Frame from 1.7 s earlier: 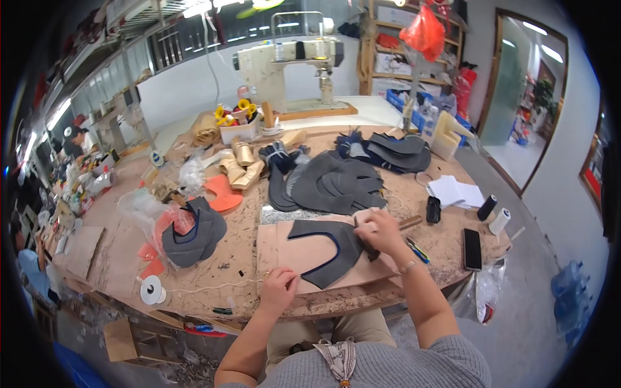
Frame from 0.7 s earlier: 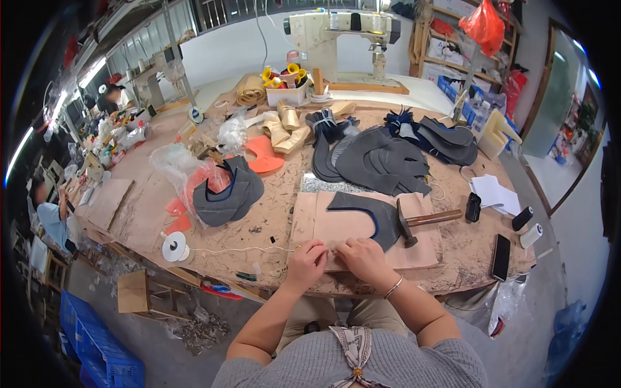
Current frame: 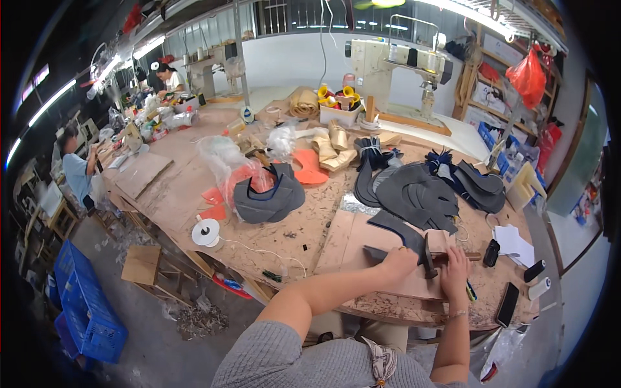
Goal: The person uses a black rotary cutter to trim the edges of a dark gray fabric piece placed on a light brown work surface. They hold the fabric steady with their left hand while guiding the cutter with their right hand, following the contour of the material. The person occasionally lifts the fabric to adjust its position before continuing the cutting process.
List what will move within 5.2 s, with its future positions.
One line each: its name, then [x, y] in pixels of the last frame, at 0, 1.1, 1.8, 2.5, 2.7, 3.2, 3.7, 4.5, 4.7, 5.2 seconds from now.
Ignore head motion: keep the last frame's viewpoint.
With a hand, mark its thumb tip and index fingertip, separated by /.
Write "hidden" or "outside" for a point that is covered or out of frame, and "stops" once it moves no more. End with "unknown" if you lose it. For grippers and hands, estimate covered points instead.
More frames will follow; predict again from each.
wooden-handled hammer: [444, 255] [441, 260] [442, 262] [441, 261] [439, 259] [445, 273] [447, 259] [441, 251] [432, 254] [443, 258]
gray U-shaped fabric piece with blue edge: [412, 244] [283, 194] stops
gray U-shaped fabric piece with blue edge: [390, 185] [390, 182] [354, 238] [354, 238] [354, 238] [348, 254] stops
thin white tape strand: [267, 252] [267, 252] [277, 252] [278, 255] [298, 249] [303, 259] [302, 256] stops
left hand: [404, 262]/[405, 258] [382, 207]/[393, 199] [328, 282]/[343, 276] [341, 280]/[343, 279] [371, 258]/[372, 257] [392, 277]/[390, 275] [394, 278]/[392, 275] [370, 278]/[376, 278] [377, 280]/[381, 277] [391, 278]/[392, 272]
right hand: [446, 265]/[448, 252] [434, 266]/[434, 254] [436, 268]/[439, 254] [434, 266]/[437, 254] [422, 257]/[426, 251] [417, 267]/[428, 262] [413, 257]/[419, 261] [409, 252]/[415, 256] [406, 252]/[412, 257] [413, 256]/[417, 260]

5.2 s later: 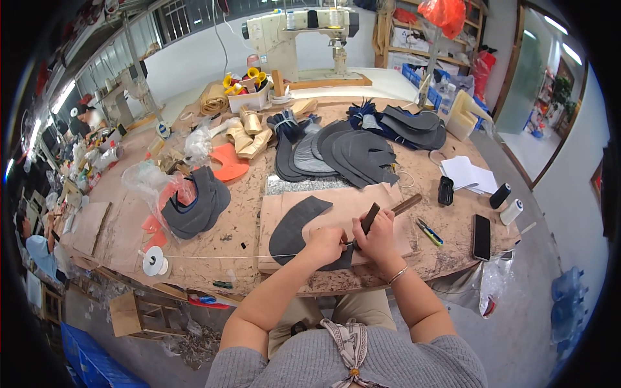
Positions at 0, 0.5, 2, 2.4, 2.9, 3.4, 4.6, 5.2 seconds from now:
wooden-handled hammer: [388, 213] [398, 221] [408, 198] [397, 202] [399, 199] [408, 191] [387, 199] [396, 195]
gray U-shaped fabric piece with blue edge: [285, 240] [286, 240] [312, 235] [313, 234] [310, 232] [314, 233] [322, 232] [326, 236]
left hand: [343, 247]/[342, 241] [340, 251]/[347, 247] [362, 236]/[363, 234] [358, 238]/[360, 236] [351, 239]/[353, 238] [353, 235]/[352, 234] [350, 237]/[352, 237] [343, 238]/[345, 238]
right hand: [355, 221]/[361, 223] [361, 227]/[368, 231] [373, 207]/[380, 209] [373, 210]/[380, 212] [371, 211]/[377, 212] [376, 201]/[382, 203] [364, 211]/[370, 211] [361, 206]/[368, 207]

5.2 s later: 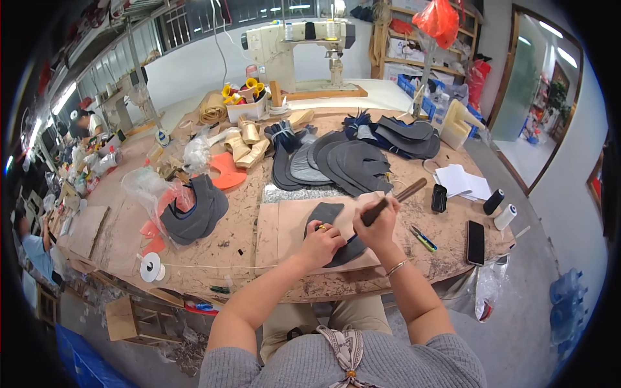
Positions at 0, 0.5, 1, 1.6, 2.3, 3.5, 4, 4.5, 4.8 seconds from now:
gray U-shaped fabric piece with blue edge: [323, 243] [337, 255] [334, 256] [341, 259] [345, 261] [359, 257] [356, 259] [360, 252] [360, 253]
thin white tape strand: [238, 268] [245, 275] [217, 276] [237, 247] [239, 249] [239, 264] stops
left hand: [339, 245]/[341, 246] [356, 248]/[355, 241] [285, 266]/[287, 264] [339, 239]/[338, 233] [345, 247]/[347, 246] stops

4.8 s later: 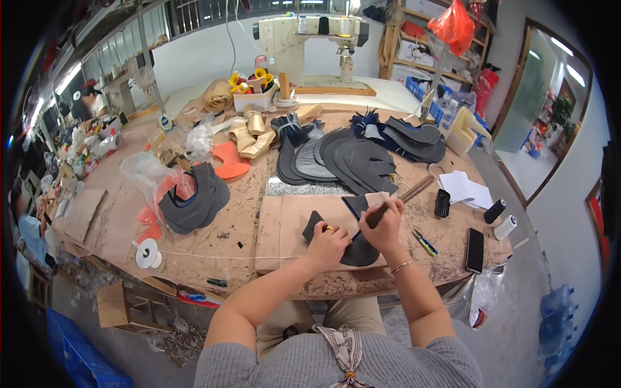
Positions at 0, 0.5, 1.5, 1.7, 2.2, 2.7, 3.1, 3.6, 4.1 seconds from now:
wooden-handled hammer: [396, 203] [386, 209] [380, 212] [382, 212] [382, 213] [382, 212] [382, 212] [383, 204] [395, 204]
gray U-shaped fabric piece with blue edge: [361, 253] [359, 253] [347, 254] [347, 254] [347, 254] [347, 254] [349, 254] [352, 253] [359, 250]
thin white tape strand: [238, 257] [239, 258] [223, 259] [215, 258] [218, 259] [226, 249] [229, 250] [232, 250] [234, 257]
left hand: [346, 244]/[347, 243] [342, 245]/[343, 245] [305, 262]/[304, 261] [284, 248]/[282, 247] [293, 252]/[290, 250] [321, 237]/[322, 231] [331, 248]/[334, 245] [336, 247]/[337, 245] [339, 249]/[343, 247]
right hand: [365, 215]/[371, 214] [357, 222]/[362, 222] [351, 221]/[357, 219] [352, 221]/[358, 220] [352, 222]/[358, 221] [353, 222]/[359, 220] [352, 221]/[358, 220] [353, 216]/[360, 216] [359, 215]/[366, 216]

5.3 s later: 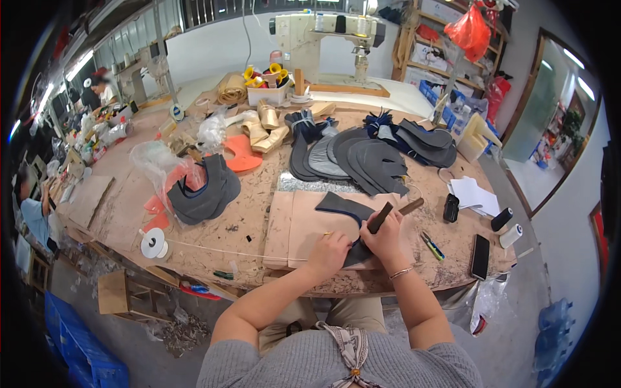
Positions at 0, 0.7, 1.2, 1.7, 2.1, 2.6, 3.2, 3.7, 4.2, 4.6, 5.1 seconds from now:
wooden-handled hammer: [393, 214] [397, 218] [412, 220] [411, 210] [411, 212] [388, 213] [380, 211] [357, 212] [363, 208] [355, 214] [348, 203]
gray U-shaped fabric piece with blue edge: [367, 244] [362, 246] [373, 246] [377, 247] [375, 245] [370, 250] [389, 235] [380, 229] [380, 230] [373, 229] [373, 229]
thin white tape strand: [243, 254] [218, 246] [243, 245] [240, 248] [240, 248] [234, 250] [232, 250] [226, 253] [223, 252] [214, 253] [218, 248]
left hand: [347, 250]/[346, 243] [284, 245]/[280, 242] [354, 243]/[357, 242] [350, 245]/[356, 245] [353, 246]/[354, 244] [345, 244]/[345, 243] [335, 244]/[337, 244] [325, 245]/[327, 244] [315, 245]/[317, 244] [302, 248]/[311, 246] [297, 251]/[302, 247]
right hand: [363, 224]/[369, 224] [363, 226]/[369, 224] [378, 225]/[385, 225] [379, 222]/[385, 222] [375, 222]/[382, 223] [364, 225]/[369, 224] [357, 223]/[362, 223] [342, 224]/[348, 225] [331, 223]/[337, 224] [321, 228]/[326, 226] [310, 221]/[317, 221]

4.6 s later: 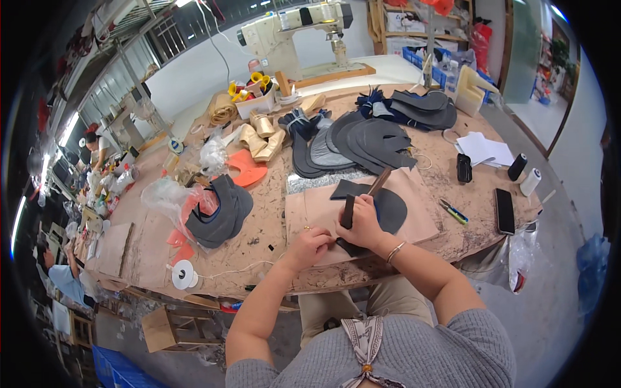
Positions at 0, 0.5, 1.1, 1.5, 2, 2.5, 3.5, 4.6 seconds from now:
wooden-handled hammer: [364, 200] [352, 191] [405, 176] [400, 182] [400, 182] [400, 182] [431, 189] [452, 203]
blue and yellow thread snips: [454, 212] [454, 212] [454, 212] [452, 211] [335, 243] [354, 224] hidden [380, 163]
gray U-shaped fabric piece with blue edge: [392, 210] [392, 210] [392, 210] [392, 210] [392, 210] [392, 210] [364, 194] [230, 207]
left hand: [325, 244]/[333, 240] [321, 248]/[324, 243] [320, 242]/[321, 238] [325, 241]/[323, 240] [324, 242]/[319, 239] [323, 242]/[319, 239] [362, 207]/[361, 204] [333, 241]/[335, 232]
right hand: [337, 221]/[341, 218] [324, 217]/[330, 215] [374, 183]/[384, 171] [457, 213]/[458, 207] [341, 245]/[348, 240] [356, 226]/[360, 221] [438, 195]/[439, 185] [386, 164]/[385, 155]

